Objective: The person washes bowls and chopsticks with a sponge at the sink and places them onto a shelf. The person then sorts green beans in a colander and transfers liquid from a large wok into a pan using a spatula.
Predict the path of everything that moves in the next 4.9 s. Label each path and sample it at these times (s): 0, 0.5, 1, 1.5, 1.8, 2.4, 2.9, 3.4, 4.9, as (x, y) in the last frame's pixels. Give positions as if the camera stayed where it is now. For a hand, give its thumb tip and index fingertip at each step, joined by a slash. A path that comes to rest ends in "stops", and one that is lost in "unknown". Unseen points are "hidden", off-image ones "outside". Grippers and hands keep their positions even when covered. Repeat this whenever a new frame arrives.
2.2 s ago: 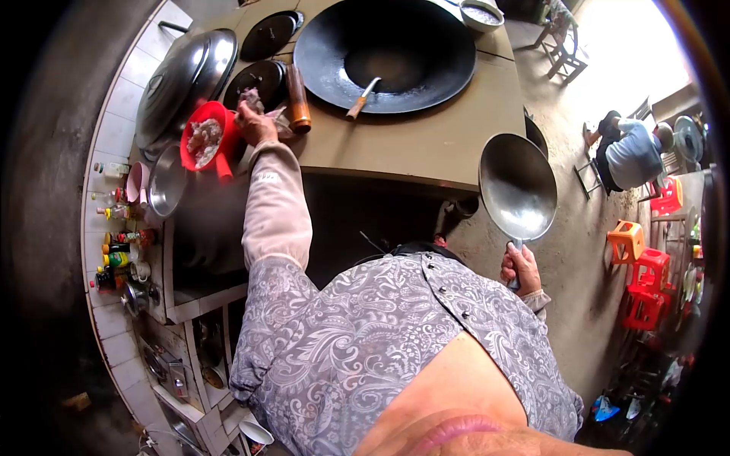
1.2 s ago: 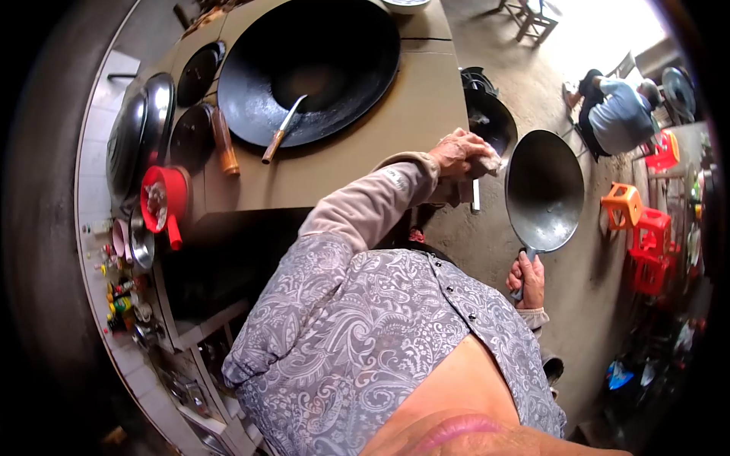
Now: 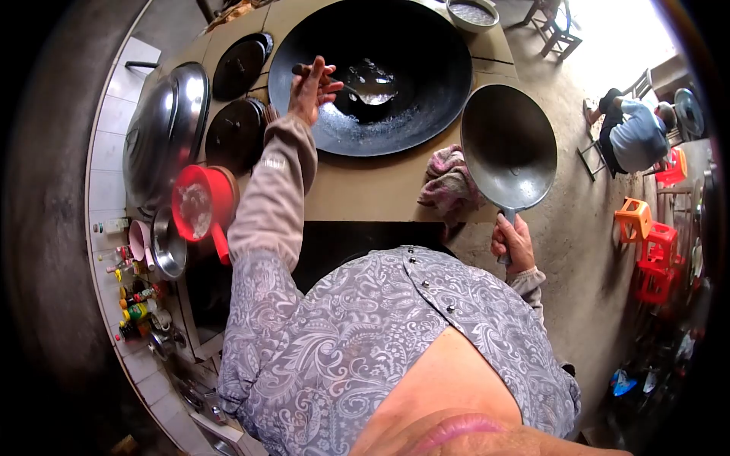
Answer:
round metal pan with handle: (509, 148) (510, 146) (510, 141) (515, 134) (517, 135) (520, 138) (523, 140) (517, 140) hidden
metal spatula with wooden handle: (343, 85) (337, 98) (327, 77) (327, 61) (347, 54) (376, 60) (369, 79) (318, 82) (311, 88)
left hand: (322, 61)/(328, 69) (321, 47)/(321, 67) (346, 16)/(333, 33) (323, 53)/(325, 56) (327, 25)/(332, 37) (347, 31)/(357, 45) (344, 40)/(351, 57) (328, 51)/(325, 64) (309, 29)/(304, 46)
right hand: (502, 217)/(504, 223) (503, 212)/(504, 217) (508, 207)/(509, 211) (513, 197)/(515, 202) (513, 200)/(514, 205) unknown

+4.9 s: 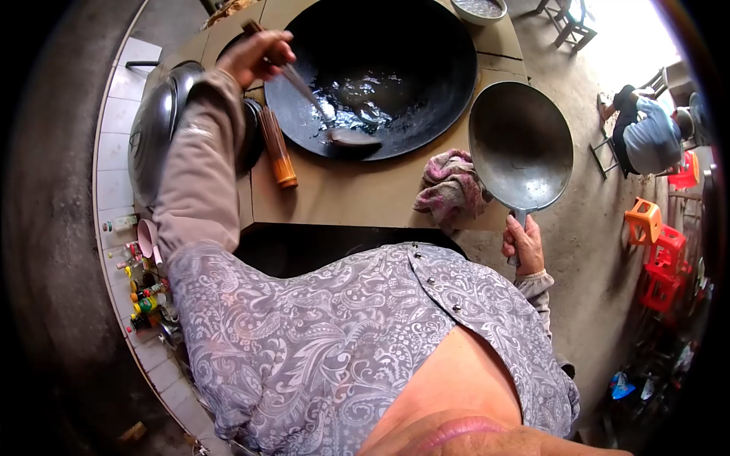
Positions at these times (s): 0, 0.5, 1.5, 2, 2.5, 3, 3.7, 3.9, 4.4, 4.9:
round metal pan with handle: hidden (521, 151) (529, 160) (529, 167) (525, 150) (511, 145) (514, 128) (476, 84) (398, 38) (382, 47)
metal spatula with wooden handle: (303, 90) (368, 66) (358, 77) (308, 88) (329, 77) (316, 57) (378, 62) (345, 53) (268, 124) (262, 133)
left hand: (292, 32)/(289, 50) (348, 55)/(356, 59) (346, 72)/(352, 77) (327, 21)/(311, 40) (324, 69)/(329, 74) (305, 11)/(305, 30) (345, 51)/(355, 56) (321, 24)/(328, 35) (255, 114)/(264, 118) (248, 133)/(257, 137)

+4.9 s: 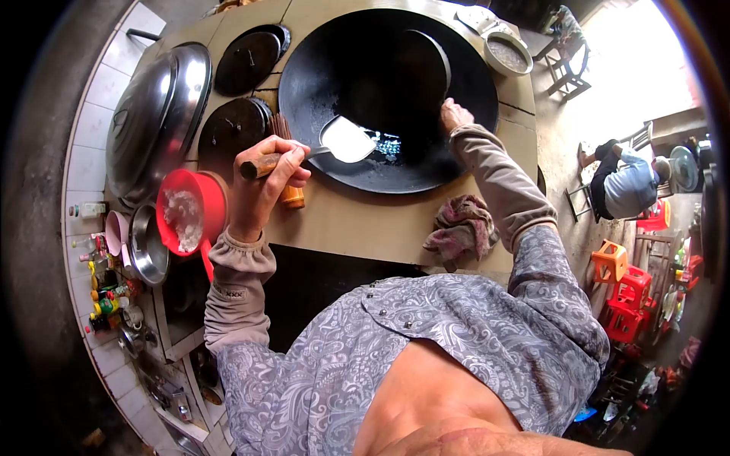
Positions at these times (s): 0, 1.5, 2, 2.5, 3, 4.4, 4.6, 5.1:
round metal pan with handle: (413, 78) (464, 144) (459, 144) stops
metal spatula with wooden handle: (314, 152) (369, 146) (375, 124) (394, 106) (338, 110) (362, 113) (334, 133) (385, 120)
left hand: (298, 149)/(303, 155) (367, 141)/(364, 141) (365, 137)/(363, 132) (364, 135)/(366, 125) (320, 113)/(323, 107) (331, 130)/(337, 118) (319, 125)/(323, 119) (368, 136)/(368, 123)
right hand: (446, 110)/(449, 110) (482, 196)/(486, 204) (473, 194)/(476, 203) stops

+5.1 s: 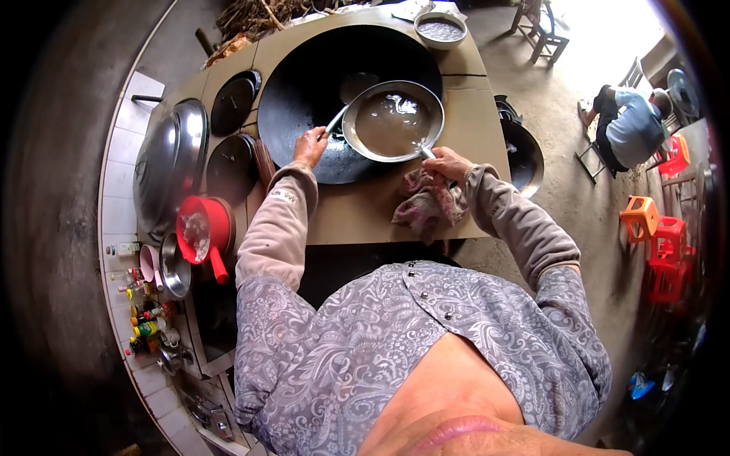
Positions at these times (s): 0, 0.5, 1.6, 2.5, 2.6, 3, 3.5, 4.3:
metal spatula with wooden handle: (336, 120) (320, 119) (325, 105) (309, 138) (330, 132) (334, 110) (301, 111) (338, 114)
left hand: (325, 136)/(323, 126) (286, 154)/(290, 134) (308, 132)/(307, 120) (293, 139)/(295, 136) (316, 144)/(318, 139) (319, 132)/(319, 123) (272, 143)/(275, 128) (326, 132)/(325, 124)

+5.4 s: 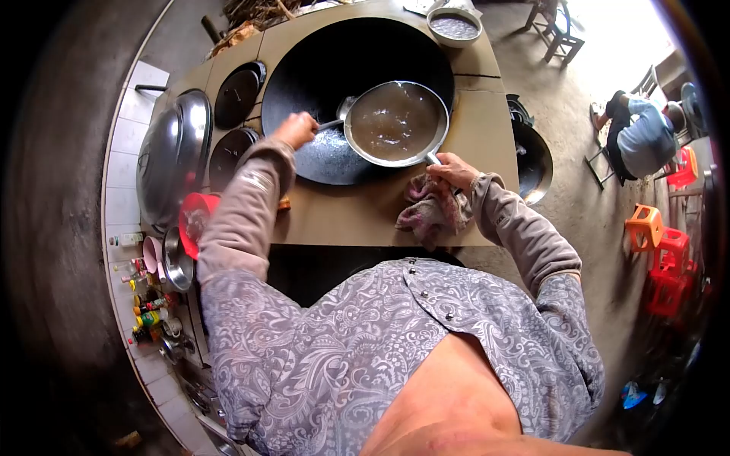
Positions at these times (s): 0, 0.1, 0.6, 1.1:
metal spatula with wooden handle: (328, 124) (339, 120) (334, 94) (287, 129)
left hand: (311, 135)/(315, 130) (326, 134)/(330, 125) (302, 133)/(306, 115) (266, 119)/(272, 115)
right hand: (429, 168)/(434, 174) (429, 168)/(434, 174) (429, 170)/(434, 175) (445, 172)/(450, 177)

